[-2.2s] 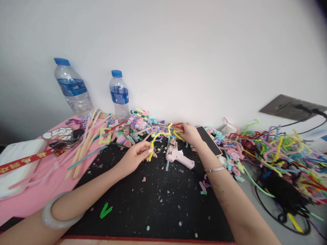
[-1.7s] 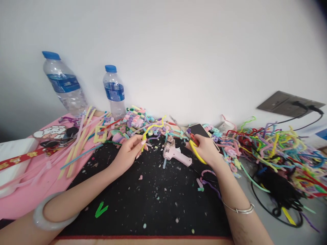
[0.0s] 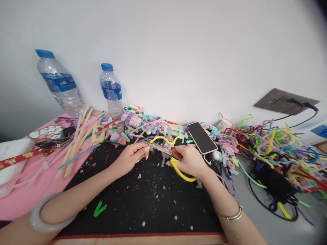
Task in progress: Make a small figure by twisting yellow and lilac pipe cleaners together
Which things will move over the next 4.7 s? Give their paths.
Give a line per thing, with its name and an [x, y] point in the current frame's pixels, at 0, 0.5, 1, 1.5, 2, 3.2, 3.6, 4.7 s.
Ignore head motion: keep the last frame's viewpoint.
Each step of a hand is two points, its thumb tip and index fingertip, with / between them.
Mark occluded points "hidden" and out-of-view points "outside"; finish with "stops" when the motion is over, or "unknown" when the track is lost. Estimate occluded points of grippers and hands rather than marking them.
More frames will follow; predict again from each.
yellow pipe cleaner: [149, 146] [145, 145] [151, 145] [153, 147] [152, 145] [149, 146] [153, 150] [156, 156]
lilac pipe cleaner: hidden hidden hidden hidden hidden [177, 205] [160, 193] [149, 202]
scissors with red and yellow handles: [172, 154] [177, 127] [173, 125] [175, 128] stops
left hand: [149, 148]/[148, 157] [147, 142]/[148, 148] [150, 149]/[149, 156] [152, 151]/[151, 157] [152, 149]/[148, 154] [151, 150]/[151, 150] [152, 150]/[151, 153] [157, 160]/[158, 159]
right hand: [167, 163]/[178, 159] [177, 131]/[182, 129] [177, 128]/[177, 125] [139, 125]/[137, 123] [135, 113]/[136, 118] [214, 166]/[198, 170] [160, 153]/[161, 160] [165, 156]/[163, 159]

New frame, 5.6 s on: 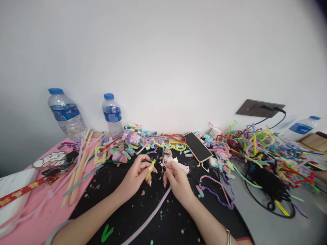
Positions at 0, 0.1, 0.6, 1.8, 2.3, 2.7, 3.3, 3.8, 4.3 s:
yellow pipe cleaner: [151, 169] [149, 170] [149, 161] hidden [144, 156] stops
lilac pipe cleaner: [151, 217] [137, 218] [137, 219] [125, 207] [139, 210] [147, 209] [154, 206] [154, 207] [157, 206]
scissors with red and yellow handles: [171, 141] [171, 141] [171, 141] [180, 138] [176, 158] [169, 169] stops
left hand: [152, 166]/[152, 163] [151, 166]/[154, 168] [152, 169]/[157, 166] [146, 159]/[148, 164] [147, 162]/[149, 167] [145, 163]/[148, 169] stops
right hand: [165, 169]/[164, 172] [165, 168]/[164, 170] [154, 170]/[151, 172] [188, 142]/[187, 139] [178, 166]/[179, 158] [171, 176]/[173, 170] stops

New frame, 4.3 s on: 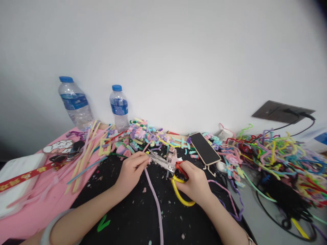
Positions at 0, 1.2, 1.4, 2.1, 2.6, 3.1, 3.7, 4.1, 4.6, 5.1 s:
lilac pipe cleaner: [158, 208] [159, 206] [159, 206] [159, 206] [134, 205] [138, 209] [126, 218] stops
scissors with red and yellow handles: [173, 169] [173, 170] [173, 170] [180, 159] [180, 139] [182, 144] stops
pale pink hot glue gun: [173, 159] [173, 159] [173, 159] [173, 159] [173, 159] [176, 163] [180, 167] stops
left hand: [148, 160]/[150, 166] [148, 160]/[151, 165] [148, 160]/[150, 166] [149, 159]/[153, 162] [152, 157]/[153, 163] [154, 159]/[156, 164] [155, 163]/[159, 166] [155, 163]/[158, 166] [155, 163]/[158, 166] [155, 162]/[156, 169]
right hand: [176, 177]/[178, 171] [176, 178]/[176, 170] [176, 178]/[176, 171] [182, 164]/[186, 165] [186, 144]/[184, 139] [181, 171]/[179, 159] [173, 172]/[169, 166] [173, 172]/[169, 164] [173, 172]/[169, 164] [174, 172]/[170, 168]

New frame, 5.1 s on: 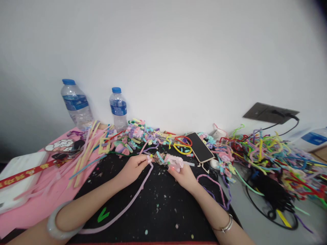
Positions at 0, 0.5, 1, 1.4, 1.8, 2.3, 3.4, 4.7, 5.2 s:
yellow pipe cleaner: hidden [151, 156] [151, 155] [155, 160] [152, 156] [155, 163] [156, 166] [157, 168] [157, 168]
lilac pipe cleaner: [124, 210] [124, 209] [125, 210] [128, 214] [143, 207] [170, 219] [171, 222] [166, 211] [167, 211]
left hand: [151, 159]/[152, 166] [150, 159]/[154, 161] [151, 159]/[156, 160] [154, 165]/[161, 164] [153, 163]/[158, 157] [155, 166]/[151, 164] [156, 168]/[156, 164] [158, 171]/[158, 169] [157, 173]/[160, 169]
right hand: [169, 168]/[165, 165] [173, 164]/[171, 165] [178, 165]/[175, 154] [160, 174]/[165, 167] [170, 164]/[167, 165] [168, 164]/[168, 167] [166, 167]/[168, 172] [164, 168]/[165, 172] [165, 168]/[165, 173]

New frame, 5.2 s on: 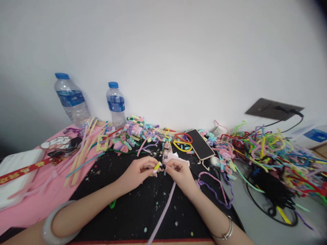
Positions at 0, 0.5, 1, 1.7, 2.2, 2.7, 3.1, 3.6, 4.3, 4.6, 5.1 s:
yellow pipe cleaner: [157, 166] [158, 166] [157, 167] [156, 170] [156, 172] [156, 173] [157, 174] [156, 177] [158, 179] [159, 181] [159, 185]
lilac pipe cleaner: [166, 209] [166, 209] [167, 209] [166, 210] [166, 211] [166, 211] [167, 210] [171, 210] [172, 209] [175, 209] [179, 209]
left hand: [156, 171]/[159, 167] [156, 171]/[159, 167] [157, 171]/[159, 167] [157, 168]/[158, 167] [156, 167]/[157, 169] [156, 167]/[157, 170] [157, 166]/[156, 170] [157, 168]/[156, 172] [158, 167]/[156, 170] [159, 170]/[158, 172] [158, 173]/[158, 177]

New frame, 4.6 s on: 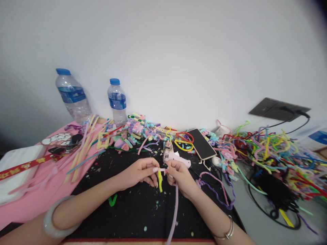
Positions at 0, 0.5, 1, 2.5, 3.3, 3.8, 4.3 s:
yellow pipe cleaner: [160, 180] [160, 184] [160, 184] [158, 179] [153, 177] [144, 149] [149, 155]
lilac pipe cleaner: [176, 209] [180, 209] [180, 213] [172, 211] [169, 208] [173, 192] [191, 156]
left hand: [160, 169]/[159, 171] [160, 172]/[159, 176] [160, 172]/[159, 174] [155, 160]/[156, 169] [154, 160]/[151, 167] [142, 146]/[140, 150] [146, 149]/[142, 156]
right hand: [165, 165]/[168, 173] [164, 168]/[168, 175] [161, 170]/[163, 179] [160, 175]/[159, 177] [160, 175]/[157, 169] [170, 167]/[167, 156] [174, 158]/[174, 158]

